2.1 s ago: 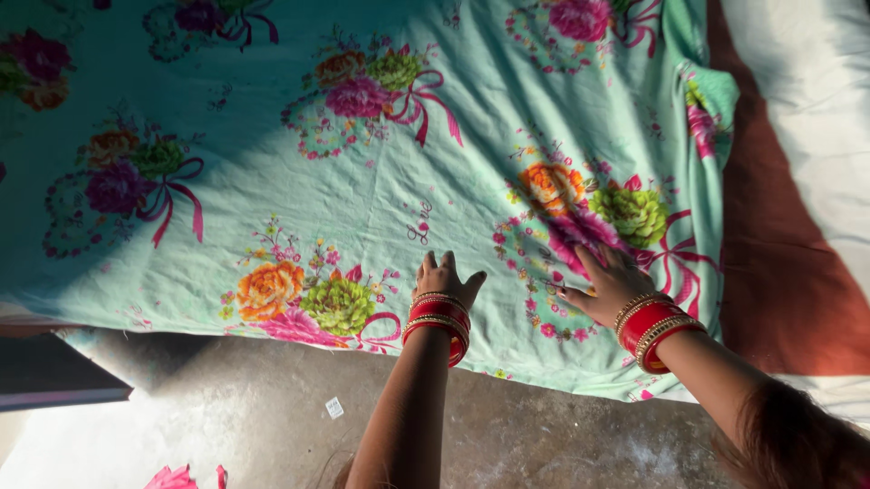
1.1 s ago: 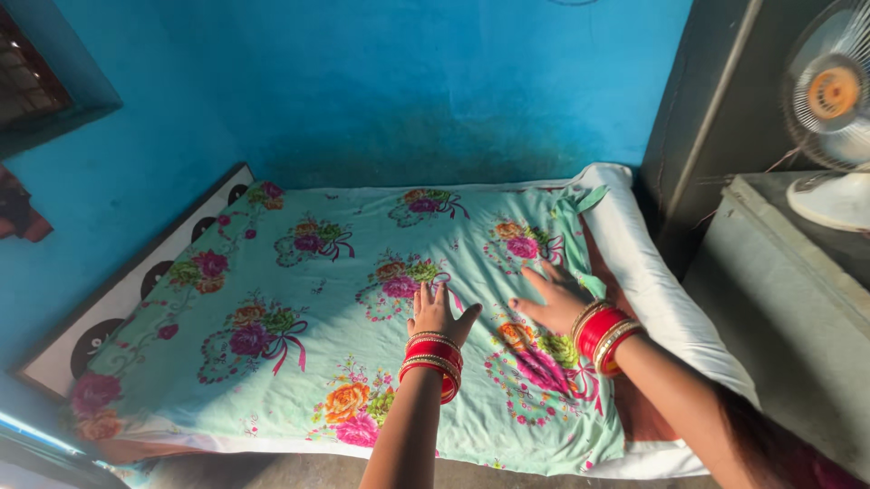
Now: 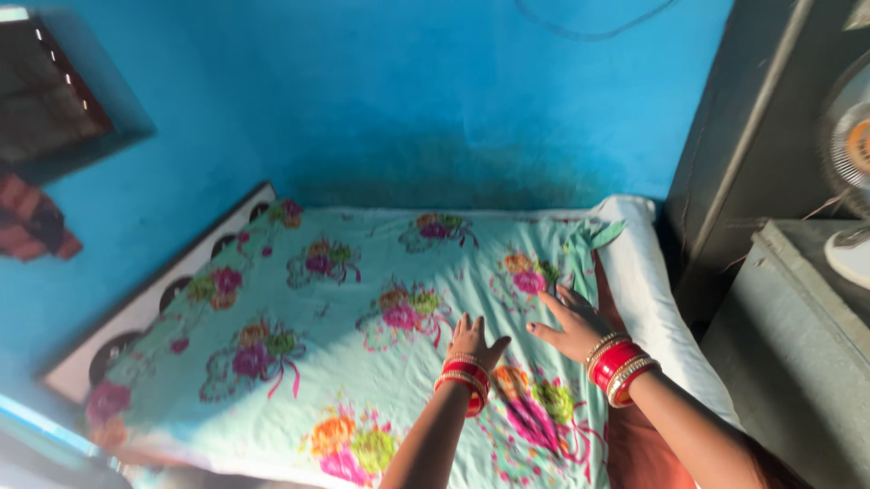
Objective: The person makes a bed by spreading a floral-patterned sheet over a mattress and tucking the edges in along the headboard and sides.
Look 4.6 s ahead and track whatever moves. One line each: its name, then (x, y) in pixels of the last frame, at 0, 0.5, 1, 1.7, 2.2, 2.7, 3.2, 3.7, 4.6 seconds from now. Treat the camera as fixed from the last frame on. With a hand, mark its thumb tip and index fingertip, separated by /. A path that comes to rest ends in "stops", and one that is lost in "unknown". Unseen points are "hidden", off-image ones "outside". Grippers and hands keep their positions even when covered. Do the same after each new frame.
left hand: (509, 341)/(477, 314) (549, 364)/(510, 335) (551, 359)/(513, 329) (528, 311)/(490, 287) (533, 309)/(495, 291) (540, 309)/(502, 287) (549, 296)/(512, 277) (568, 279)/(530, 266) (564, 280)/(528, 271)
right hand: (533, 329)/(541, 292) (564, 366)/(569, 328) (562, 368)/(567, 331) (535, 312)/(538, 281) (545, 313)/(545, 280) (545, 315)/(543, 281) (556, 307)/(550, 274) (562, 288)/(552, 259) (564, 284)/(553, 259)

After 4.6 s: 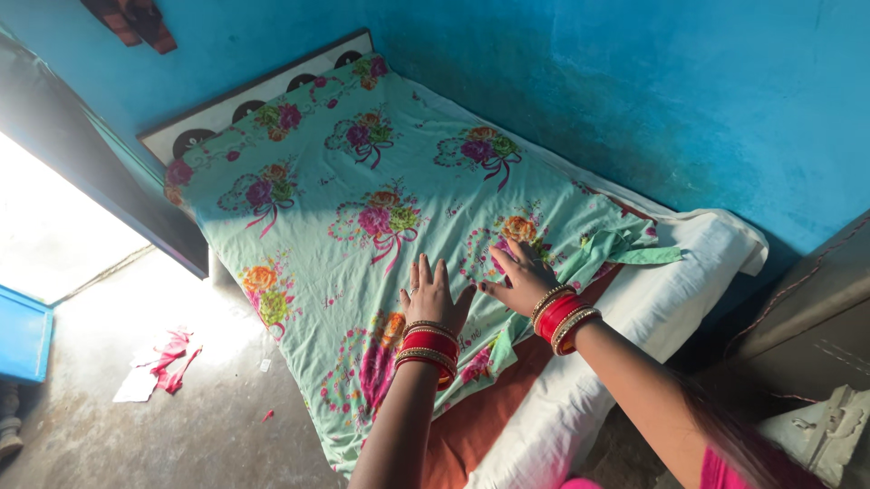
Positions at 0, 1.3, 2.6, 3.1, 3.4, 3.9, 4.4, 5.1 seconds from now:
mint green floral bedsheet: (374, 231) (374, 231) (374, 231) (374, 231) (374, 231) (371, 236) (385, 236) (416, 216)
left hand: (473, 288)/(439, 258) (508, 234)/(472, 216) (518, 197)/(493, 187) (529, 187)/(510, 176) (526, 189)/(514, 179) (527, 193)/(526, 189) (521, 191)/(520, 189) (539, 159)/(518, 154)
right hand: (483, 288)/(493, 248) (521, 229)/(521, 199) (540, 202)/(543, 188) (543, 211)/(542, 192) (561, 212)/(561, 196) (579, 233)/(583, 225) (596, 227)/(599, 230) (620, 183)/(600, 171)

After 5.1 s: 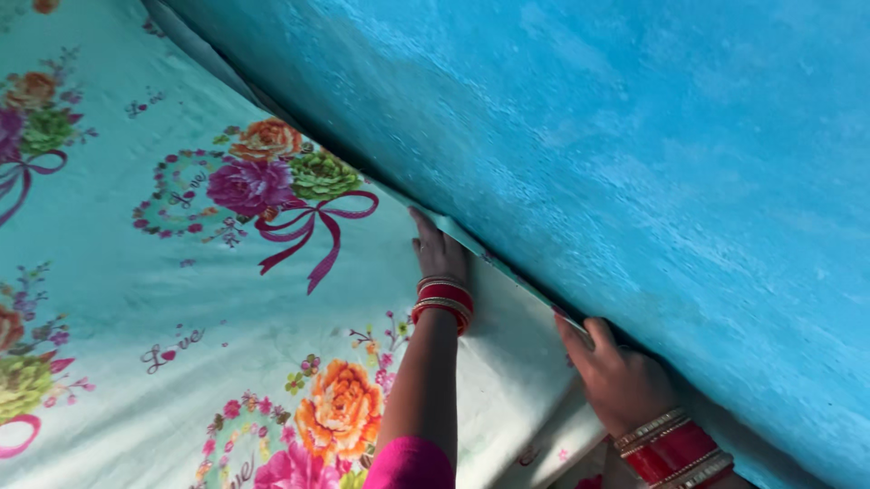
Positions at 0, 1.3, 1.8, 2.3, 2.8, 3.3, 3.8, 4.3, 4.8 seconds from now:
mint green floral bedsheet: (204, 306) (71, 335) (103, 323) (118, 327) (116, 335) (71, 439) outside (231, 462) (303, 365)
left hand: (448, 229)/(410, 208) (525, 348)/(511, 322) (467, 349)/(451, 322) outside/(501, 466) (521, 432)/(512, 430) outside outside outside (640, 393)/(650, 380)
right hand: (596, 355)/(556, 315) (590, 392)/(592, 361) (505, 426)/(508, 382) (529, 438)/(532, 398) (557, 479)/(577, 461) outside/(781, 480) outside outside outside/(768, 481)

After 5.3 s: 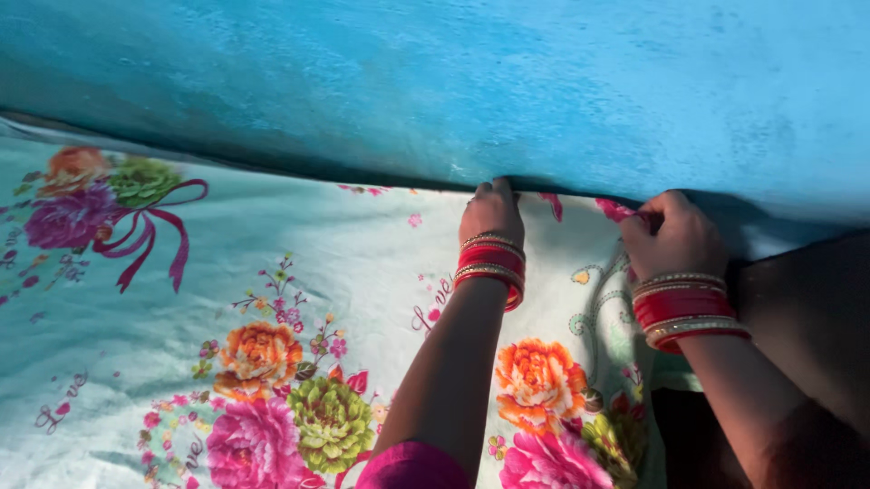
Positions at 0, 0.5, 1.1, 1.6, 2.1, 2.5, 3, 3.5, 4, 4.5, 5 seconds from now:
mint green floral bedsheet: (258, 340) (267, 328) (267, 333) (163, 422) (163, 422) (163, 422) (163, 422) (163, 422) (163, 422) (163, 422) outside
left hand: (512, 196)/(506, 195) (526, 234)/(505, 205) (540, 225)/(514, 196) (546, 341)/(525, 297) outside/(533, 458) (547, 486)/(514, 428) outside/(485, 455) outside outside outside outside
right hand: (632, 222)/(645, 223) (634, 230)/(629, 224) (615, 207)/(622, 213) (556, 348)/(563, 298) (560, 437)/(592, 385) (533, 415)/(561, 362) (510, 411)/(532, 362) outside outside outside outside

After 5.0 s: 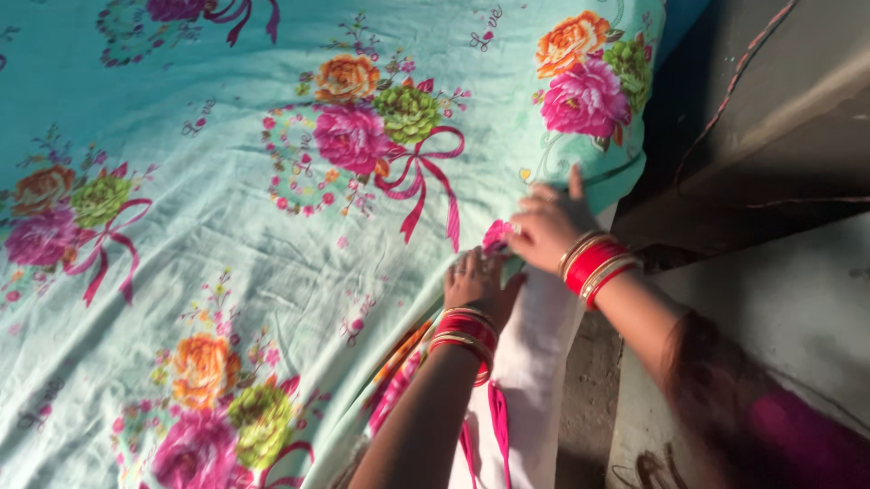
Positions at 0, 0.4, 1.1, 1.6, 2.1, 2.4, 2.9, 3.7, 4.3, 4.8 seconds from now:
mint green floral bedsheet: (217, 231) (221, 232) (194, 236) (200, 236) (197, 235) (200, 231) (235, 211) (218, 231) (226, 228) (242, 241)
left hand: (521, 280)/(493, 247) (479, 332)/(462, 286) (401, 320)/(392, 320) (413, 329)/(406, 319) (440, 288)/(414, 262) (460, 297)/(441, 282) (495, 332)/(480, 316) (495, 388)/(510, 365) (479, 376)/(482, 368) outside/(558, 411)
right hand: (511, 237)/(518, 227) (473, 314)/(467, 276) (428, 357)/(447, 347) (422, 345)/(423, 347) (440, 343)/(429, 346) (442, 353)/(434, 347) (513, 327)/(497, 319) (542, 386)/(540, 380) (598, 394)/(583, 386) (620, 427)/(592, 415)

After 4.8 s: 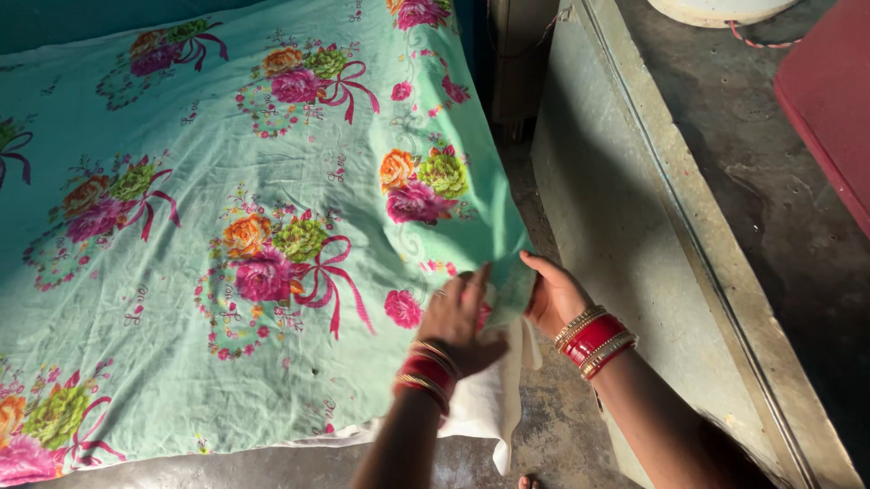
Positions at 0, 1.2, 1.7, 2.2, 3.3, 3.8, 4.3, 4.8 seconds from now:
mint green floral bedsheet: (197, 224) (217, 234) (203, 243) (191, 249) (200, 219) stops
left hand: (494, 344)/(481, 263) (475, 289)/(470, 268) (515, 319)/(494, 297) (529, 374)/(513, 326) (465, 319)/(449, 292) (453, 383)/(438, 353) (394, 434)/(345, 364) outside/(178, 488)
right hand: (525, 255)/(509, 262) (529, 253)/(529, 260) (535, 261)/(530, 277) (546, 277)/(549, 300) (462, 317)/(468, 279) (456, 383)/(454, 308) (409, 434)/(405, 341) outside/(267, 449)

